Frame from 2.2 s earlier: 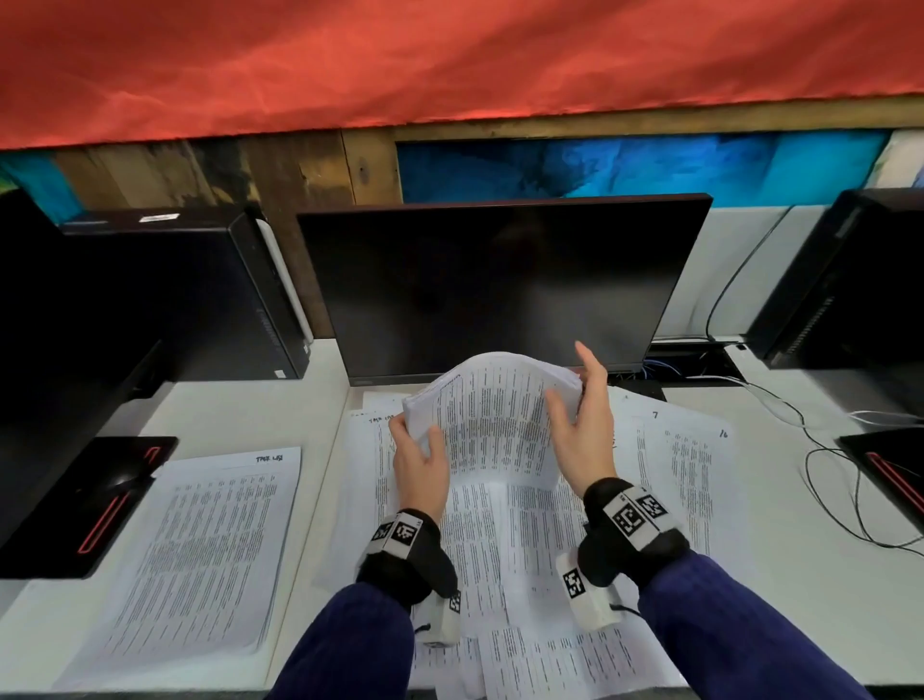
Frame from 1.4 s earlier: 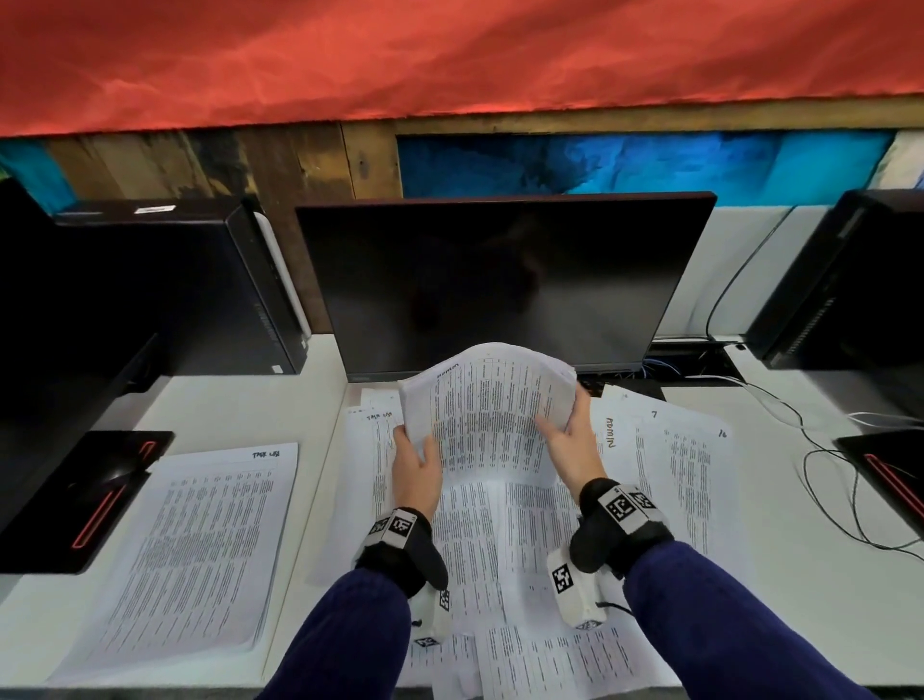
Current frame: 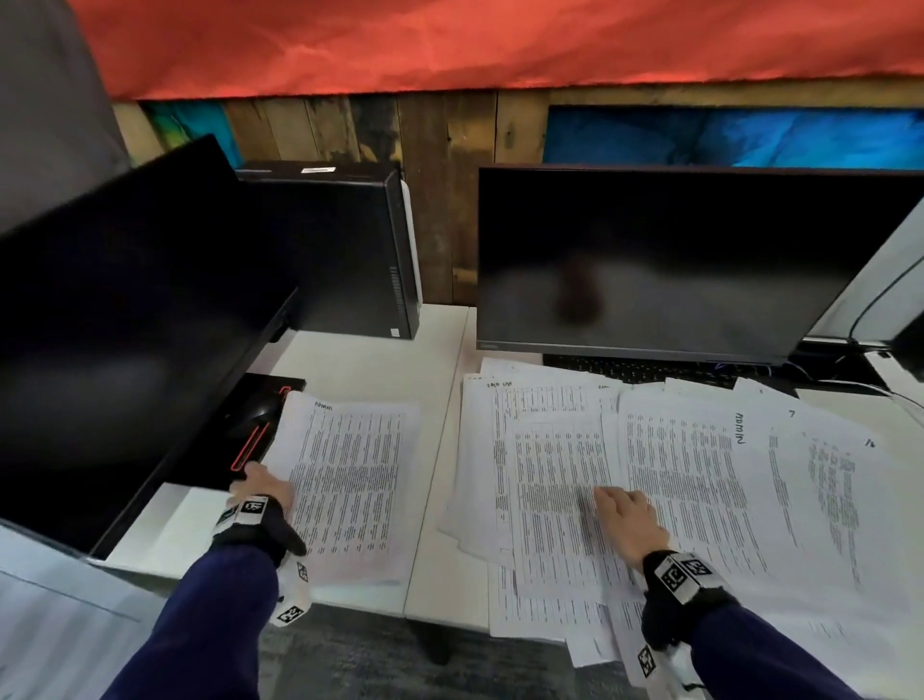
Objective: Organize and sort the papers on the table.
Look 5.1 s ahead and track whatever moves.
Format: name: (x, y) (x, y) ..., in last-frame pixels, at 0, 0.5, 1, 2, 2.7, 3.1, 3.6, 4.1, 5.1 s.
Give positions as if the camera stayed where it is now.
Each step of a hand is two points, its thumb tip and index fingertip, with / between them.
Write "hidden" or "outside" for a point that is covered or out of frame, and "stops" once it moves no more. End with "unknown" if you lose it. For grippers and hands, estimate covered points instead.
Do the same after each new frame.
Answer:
stack of printed papers: (686, 476) (693, 489) (677, 486) (648, 485) (672, 505) (676, 493) (551, 492) (594, 461) (720, 495)
left hand: (278, 493)/(257, 472) (544, 497)/(522, 482) (546, 489)/(511, 470) (557, 463)/(549, 464) (584, 501)/(587, 499) (506, 450)/(496, 439) (482, 480)/(458, 482) (496, 453)/(468, 444) (648, 479)/(644, 452)
right hand: (597, 492)/(597, 488) (734, 544)/(769, 528) (751, 552)/(775, 533) (710, 531)/(701, 501) (750, 527)/(745, 526) (753, 515)/(746, 514) (605, 492)/(629, 481) (652, 486)/(646, 458) (778, 544)/(778, 538)

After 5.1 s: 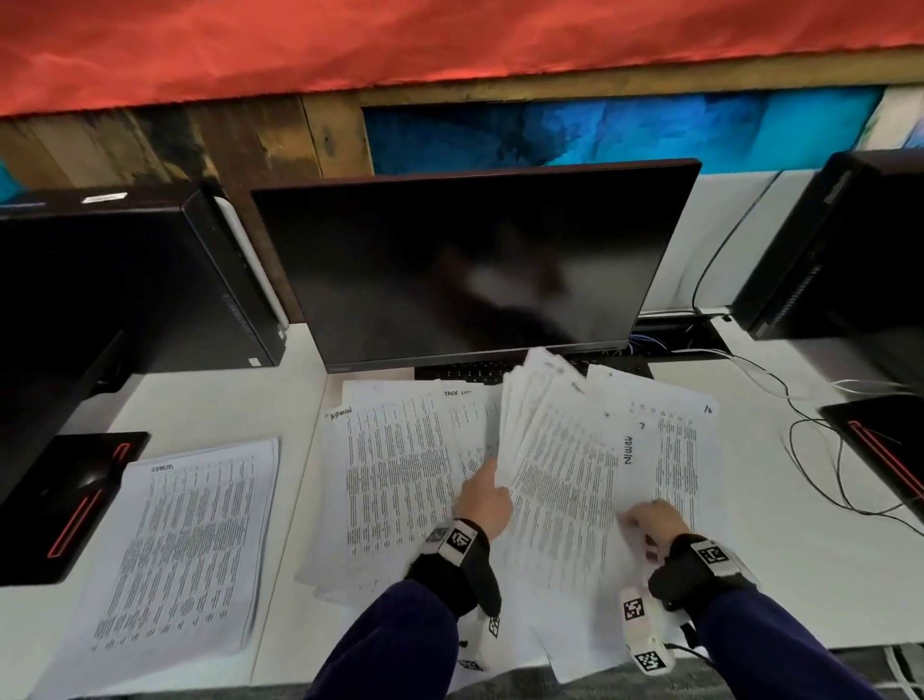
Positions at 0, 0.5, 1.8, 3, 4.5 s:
stack of printed papers: (566, 491) (494, 404) (448, 407) (474, 406) (457, 427)
left hand: (499, 486)/(500, 457) (425, 407)/(418, 385) (390, 394)/(362, 372) (432, 365)/(432, 360) (374, 379)/(365, 389)
right hand: (629, 523)/(631, 517) (556, 409)/(548, 396) (493, 392)/(498, 376) (511, 375)/(509, 365) (540, 424)/(525, 367)

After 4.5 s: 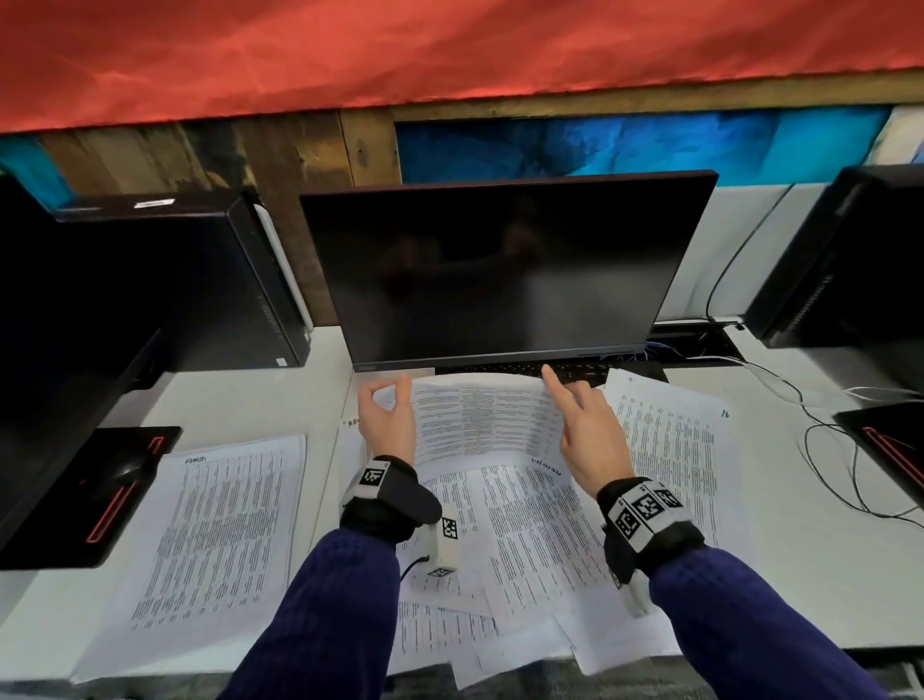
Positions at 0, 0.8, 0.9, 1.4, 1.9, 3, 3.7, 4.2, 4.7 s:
stack of printed papers: (484, 421) (493, 397) (483, 394) (463, 416) (466, 408) (235, 515) (215, 534) stops
stack of printed papers: hidden hidden hidden hidden hidden (408, 483) (415, 484) (494, 493) (492, 474)
left hand: (406, 373)/(397, 383) (447, 364)/(456, 354) (427, 368)/(432, 345) (416, 422)/(401, 404) (416, 428)/(407, 415) (176, 560)/(189, 538) (350, 509)/(331, 496) (434, 514)/(419, 511) (451, 509)/(441, 497)
right hand: (563, 420)/(549, 365) (572, 416)/(627, 387) (555, 409)/(577, 382) (504, 404)/(520, 379) (530, 371)/(547, 314) (468, 502)/(473, 493) (454, 533)/(474, 514) (578, 524)/(620, 516) (566, 520)/(581, 515)

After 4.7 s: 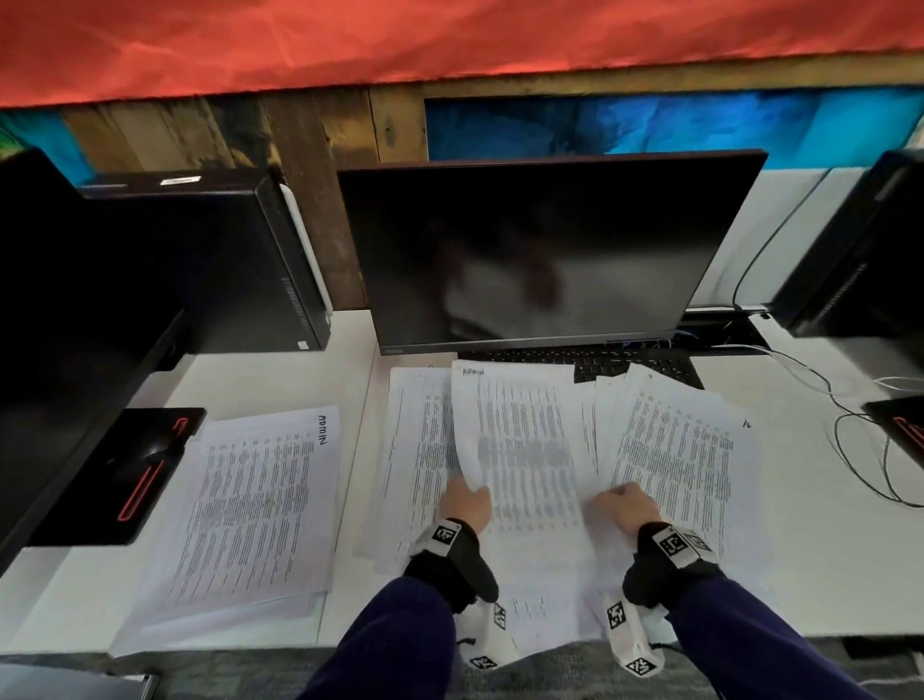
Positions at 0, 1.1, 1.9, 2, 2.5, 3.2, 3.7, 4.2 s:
stack of printed papers: (520, 459) (627, 470) (591, 445) (574, 460) (580, 471) (483, 473) (593, 495) (565, 482)
left hand: (480, 492)/(469, 481) (580, 474)/(562, 460) (546, 450)/(536, 436) (521, 456)/(509, 443) (420, 481)/(362, 464) (420, 475)/(410, 486) (487, 474)/(475, 471) (521, 467)/(481, 467)
right hand: (595, 505)/(609, 500) (702, 473)/(712, 496) (645, 469)/(659, 456) (635, 484)/(640, 464) (646, 502)/(636, 486) (528, 481)/(534, 469) (658, 501)/(675, 496) (617, 492)/(614, 475)

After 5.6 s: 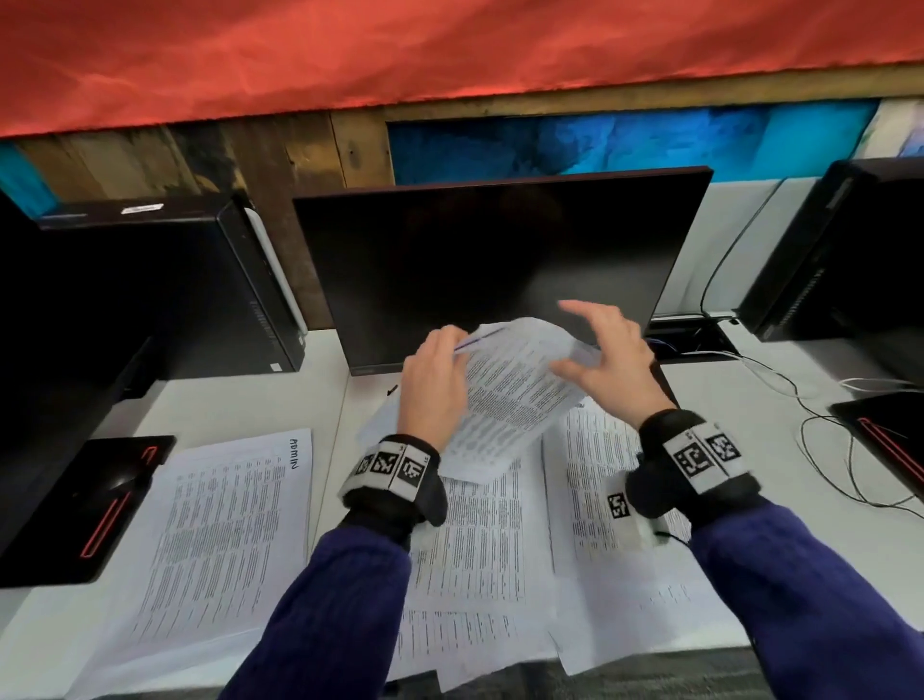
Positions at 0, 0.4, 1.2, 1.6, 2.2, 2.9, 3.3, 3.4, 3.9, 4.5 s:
stack of printed papers: (498, 397) (524, 401) (490, 440) (505, 443) (517, 391) (486, 414) (448, 450) (406, 455) (230, 530) (219, 539)
stack of printed papers: hidden hidden hidden hidden hidden hidden hidden (517, 487) (517, 487) (463, 518)
left hand: (455, 352)/(466, 347) (444, 370)/(424, 362) (423, 378)/(418, 399) (424, 378)/(426, 384) (454, 365)/(460, 352) (429, 457)/(418, 444) (394, 475)/(376, 448) (349, 482)/(334, 452) (159, 570)/(157, 555) (387, 517)/(366, 510)
right hand: (550, 364)/(561, 306) (583, 380)/(576, 367) (567, 423)/(577, 372) (589, 438)/(569, 394) (577, 424)/(621, 393) (529, 449)/(530, 436) (514, 446)/(528, 435) (501, 471)/(512, 461) (479, 508)/(484, 498) (544, 530)/(564, 527)

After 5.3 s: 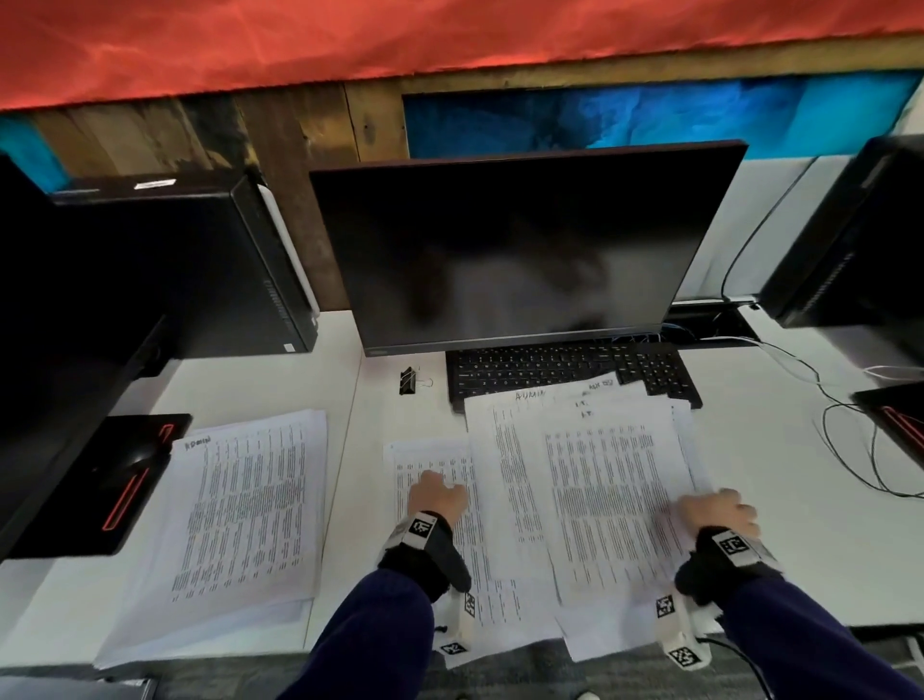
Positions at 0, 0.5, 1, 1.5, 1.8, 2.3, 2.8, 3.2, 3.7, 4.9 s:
stack of printed papers: (603, 502) (567, 504) (556, 491) (500, 518) (482, 515) (559, 503) (536, 496) (529, 404) (531, 392) (509, 387)
left hand: (457, 487)/(437, 479) (497, 486)/(448, 485) (500, 472)/(494, 457) (405, 505)/(369, 503) (415, 503)/(387, 513) (458, 490)/(429, 488) (475, 491)/(441, 491) (466, 408)/(453, 396) (466, 390)/(440, 367) (471, 341)/(472, 326)
right hand: (683, 511)/(718, 506) (641, 506)/(654, 483) (613, 487)/(649, 462) (570, 490)/(573, 482) (531, 504)/(546, 494) (624, 503)/(644, 506) (589, 502)/(587, 493) (591, 426)/(582, 405) (569, 394)/(590, 360) (574, 351)/(600, 286)

